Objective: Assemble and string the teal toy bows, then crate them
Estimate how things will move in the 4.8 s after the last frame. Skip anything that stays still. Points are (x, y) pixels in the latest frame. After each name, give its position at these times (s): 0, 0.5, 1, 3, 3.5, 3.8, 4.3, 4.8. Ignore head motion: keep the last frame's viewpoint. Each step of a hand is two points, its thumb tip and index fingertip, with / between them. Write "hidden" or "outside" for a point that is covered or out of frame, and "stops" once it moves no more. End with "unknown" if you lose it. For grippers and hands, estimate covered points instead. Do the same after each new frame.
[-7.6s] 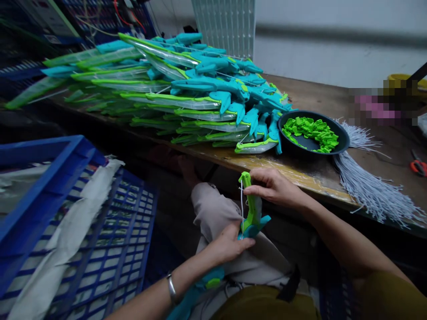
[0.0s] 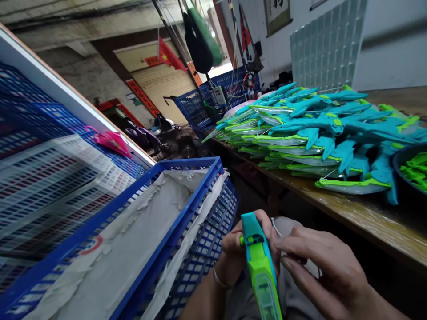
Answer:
teal and green toy bow: (258, 260) (261, 250) (273, 256) (278, 264) (281, 281) (288, 284) (284, 267) (289, 268)
white bowstring: (278, 231) (271, 226) (315, 311) hidden outside outside outside outside
left hand: (237, 236)/(266, 236) (244, 228)/(263, 229) (256, 232)/(277, 231) (277, 224)/(295, 237) (294, 248)/(309, 246) (296, 244)/(314, 246) (299, 221)/(304, 238) (304, 224)/(308, 241)
right hand: (292, 258)/(277, 253) (279, 248)/(258, 233) (290, 254)/(269, 240) unknown

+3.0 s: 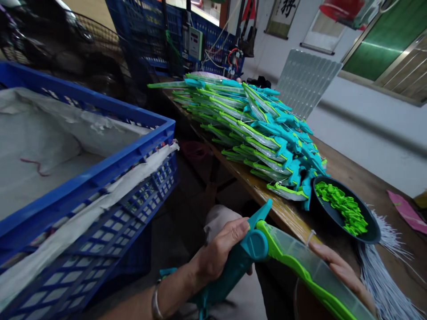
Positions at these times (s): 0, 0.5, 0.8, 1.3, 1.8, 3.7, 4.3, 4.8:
teal and green toy bow: (237, 265) (242, 284) (247, 286) (235, 266) (236, 265) (231, 268) outside outside
white bowstring: hidden outside outside (341, 311) (364, 319) (344, 276) (270, 244) (203, 272)
left hand: (248, 223)/(254, 235) (257, 247)/(263, 244) (259, 242)/(266, 243) (261, 220)/(256, 235) (260, 222)/(255, 237) (262, 216)/(258, 232) (307, 282)/(301, 296) outside

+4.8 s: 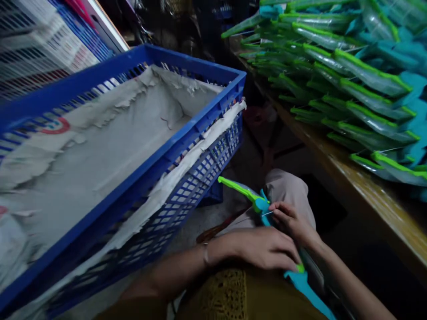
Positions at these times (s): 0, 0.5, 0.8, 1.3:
teal and green toy bow: (294, 271) (286, 257) (288, 245) (234, 216)
white bowstring: (268, 213) (271, 216) (268, 216) (243, 214)
left hand: (293, 278)/(293, 276) (231, 172)/(235, 168) (248, 198)/(255, 202) (245, 219)/(249, 218)
right hand: (269, 208)/(269, 211) (274, 210)/(275, 218) (275, 208)/(275, 219) (256, 214)/(252, 219)

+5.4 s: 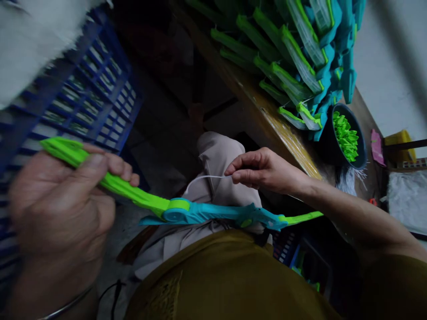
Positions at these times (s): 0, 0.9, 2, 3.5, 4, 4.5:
teal and green toy bow: hidden (107, 261) outside hidden hidden (134, 181)
white bowstring: (204, 178) (10, 245) hidden hidden hidden hidden
right hand: (232, 180)/(228, 179) (61, 223)/(50, 258) unknown

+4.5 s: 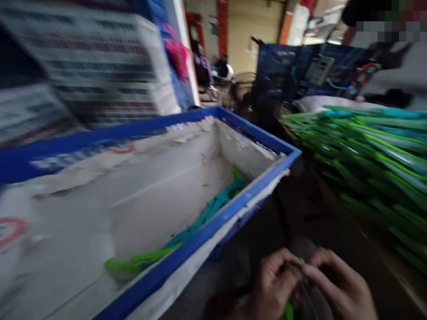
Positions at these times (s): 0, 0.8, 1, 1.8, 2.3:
teal and green toy bow: (289, 309) outside outside outside outside
left hand: (301, 271)/(300, 273) (327, 299)/(326, 317) (332, 304)/outside outside outside

